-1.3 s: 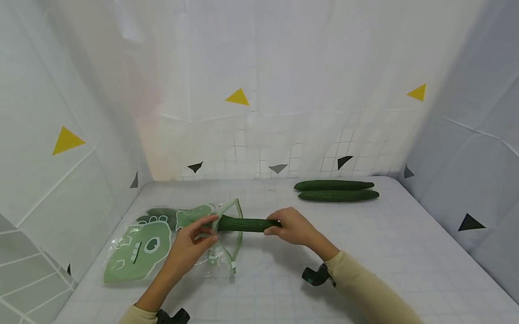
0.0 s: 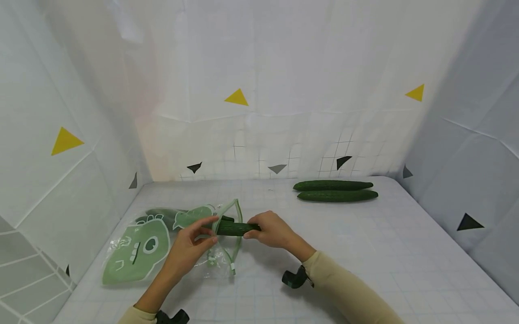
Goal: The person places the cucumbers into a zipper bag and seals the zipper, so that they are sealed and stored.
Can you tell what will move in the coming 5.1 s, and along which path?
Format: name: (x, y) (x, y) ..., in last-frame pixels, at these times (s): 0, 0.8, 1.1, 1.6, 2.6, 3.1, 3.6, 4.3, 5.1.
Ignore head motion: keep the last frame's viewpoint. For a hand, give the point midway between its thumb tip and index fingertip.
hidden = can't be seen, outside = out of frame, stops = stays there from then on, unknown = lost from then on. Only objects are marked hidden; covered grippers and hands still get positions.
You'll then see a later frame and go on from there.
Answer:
green cucumber: (224, 229) (221, 236) (221, 240) (222, 239) (221, 234) stops
right hand: (250, 235) (240, 242) (240, 246) (253, 246) (236, 237) (229, 238) (232, 236) (256, 223) (321, 194)

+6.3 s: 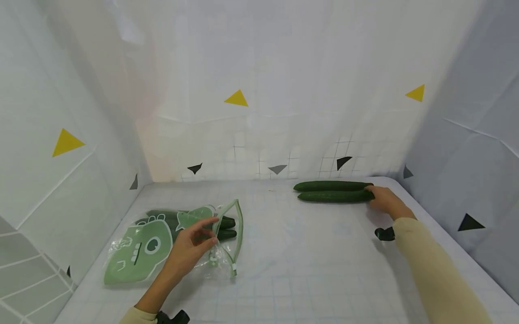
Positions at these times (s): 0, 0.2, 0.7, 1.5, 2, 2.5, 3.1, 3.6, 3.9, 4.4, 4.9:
green cucumber: (337, 196) (338, 196) (338, 198) (334, 198) (321, 201) (302, 210) (278, 223) (260, 230) (250, 232) (233, 242) (229, 244)
right hand: (375, 195) (374, 197) (373, 204) (366, 204) (353, 206) (335, 215) (313, 226) (296, 231) (286, 233) (266, 244) (253, 249)

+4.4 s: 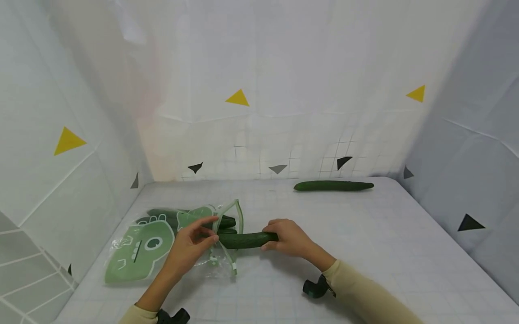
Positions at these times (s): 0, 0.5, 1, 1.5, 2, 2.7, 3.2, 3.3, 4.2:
right hand: (266, 243) (253, 249) (250, 251) (252, 244) (238, 240) (224, 242) (233, 244) (234, 244) (317, 192)

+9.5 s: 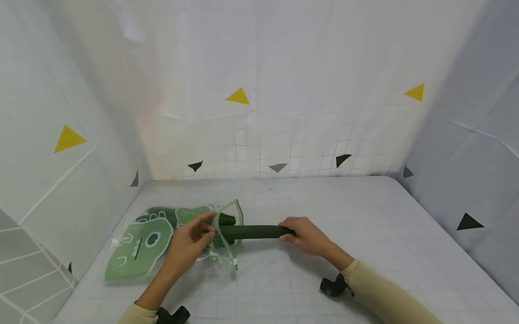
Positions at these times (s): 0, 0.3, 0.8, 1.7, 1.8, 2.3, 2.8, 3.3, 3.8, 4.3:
green cucumber: (246, 232) (236, 234) (232, 240) (233, 245) (234, 250) (233, 249) (233, 249) (229, 251) hidden hidden
left hand: (221, 224) (221, 224) (222, 224) (222, 225) (223, 225) (224, 227) (223, 226) (225, 227) (233, 235) (238, 244)
right hand: (283, 235) (273, 237) (252, 242) (237, 249) (242, 251) (244, 251) (235, 252) (239, 240) (241, 201) (241, 205)

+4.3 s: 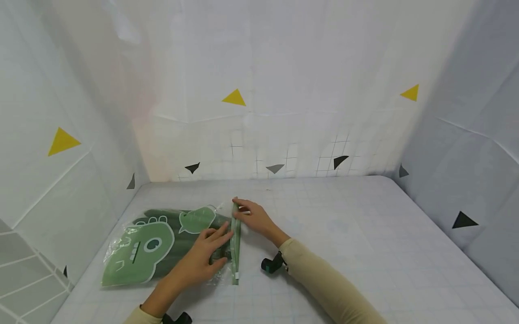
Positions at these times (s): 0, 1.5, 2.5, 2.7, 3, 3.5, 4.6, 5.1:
left hand: (236, 245) (241, 262) (238, 269) (234, 281) stops
right hand: (239, 207) (244, 245) (241, 271) (240, 268) (240, 268) (239, 267) (241, 256) (241, 249)

